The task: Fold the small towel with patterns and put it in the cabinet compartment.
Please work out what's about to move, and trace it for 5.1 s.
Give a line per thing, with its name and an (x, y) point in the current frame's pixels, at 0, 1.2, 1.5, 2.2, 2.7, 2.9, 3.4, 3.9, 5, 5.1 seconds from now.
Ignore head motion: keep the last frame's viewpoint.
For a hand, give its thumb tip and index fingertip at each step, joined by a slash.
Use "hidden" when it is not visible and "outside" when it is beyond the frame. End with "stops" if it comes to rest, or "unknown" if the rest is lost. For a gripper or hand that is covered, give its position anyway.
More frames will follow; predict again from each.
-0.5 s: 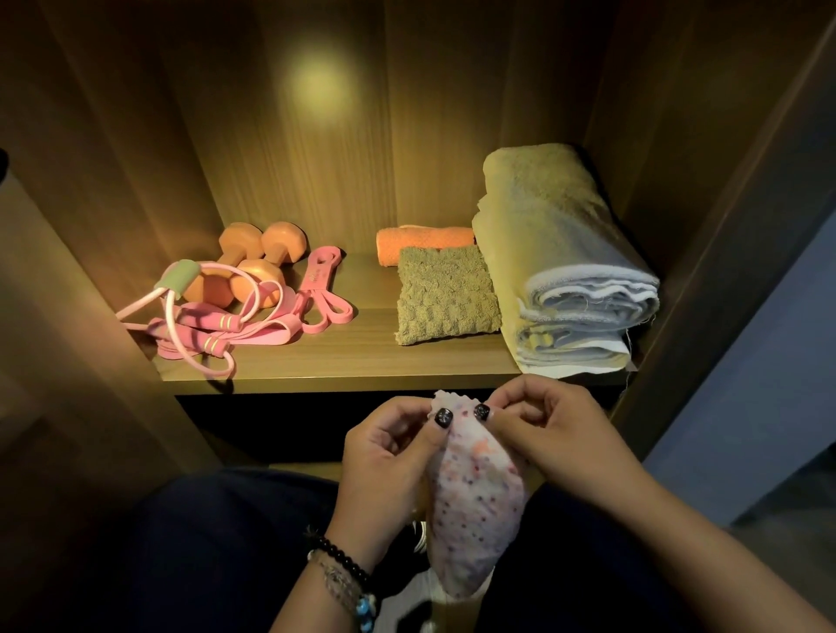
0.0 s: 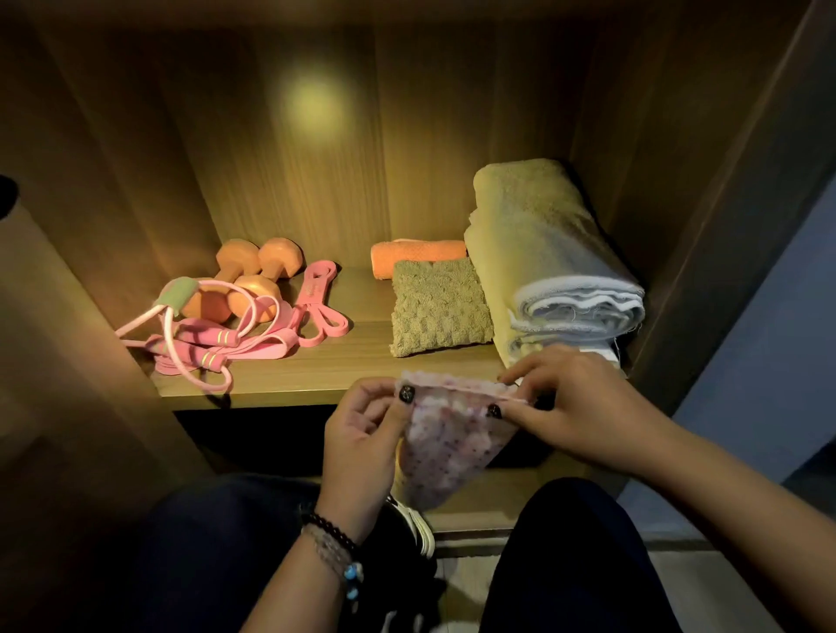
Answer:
small white towel with colorful dots: (447, 436) (406, 305) (387, 294) (377, 452) (382, 459) (382, 457) (382, 451) (387, 461) (387, 453) (387, 450)
left hand: (409, 400)/(406, 393) (353, 250)/(359, 249) (339, 289)/(343, 281) (323, 517)/(332, 509) (329, 512)/(315, 498) (327, 516)/(338, 498) (347, 509)/(354, 502) (346, 501)/(349, 500) (358, 485)/(352, 476) (357, 484)/(352, 470)
right hand: (495, 407)/(517, 422) (439, 236)/(430, 226) (447, 283)/(437, 275) (445, 518)/(429, 511) (433, 498)/(423, 488) (436, 508)/(422, 503) (427, 509)/(423, 485) (430, 493)/(437, 508) (416, 478)/(408, 480) (416, 477)/(410, 469)

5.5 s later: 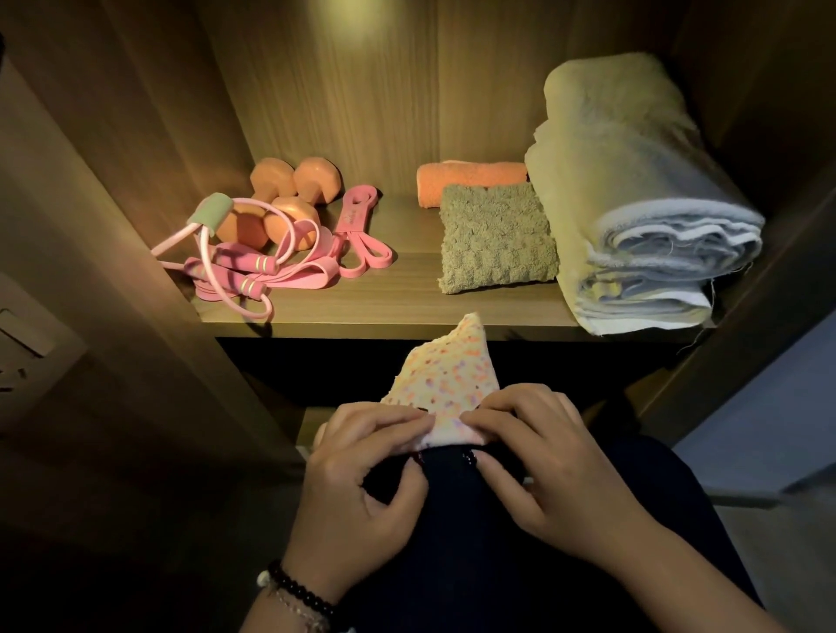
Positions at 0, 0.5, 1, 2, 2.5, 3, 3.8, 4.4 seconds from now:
small white towel with colorful dots: (444, 388) (446, 400) (445, 392) (437, 406) (434, 424) (445, 403) (440, 323) (423, 231)
left hand: (414, 448)/(433, 414) (420, 420)/(418, 402) (419, 447)/(440, 419) (426, 446)/(423, 418) (417, 417)/(407, 422) (418, 416)/(428, 404) (442, 332)/(432, 336) (426, 224)/(419, 243)
right hand: (479, 449)/(469, 420) (473, 415)/(462, 416) (477, 450)/(458, 418) (473, 436)/(457, 414) (470, 419)/(463, 413) (456, 390)/(452, 383) (441, 276)/(437, 252) (475, 286)/(471, 241)

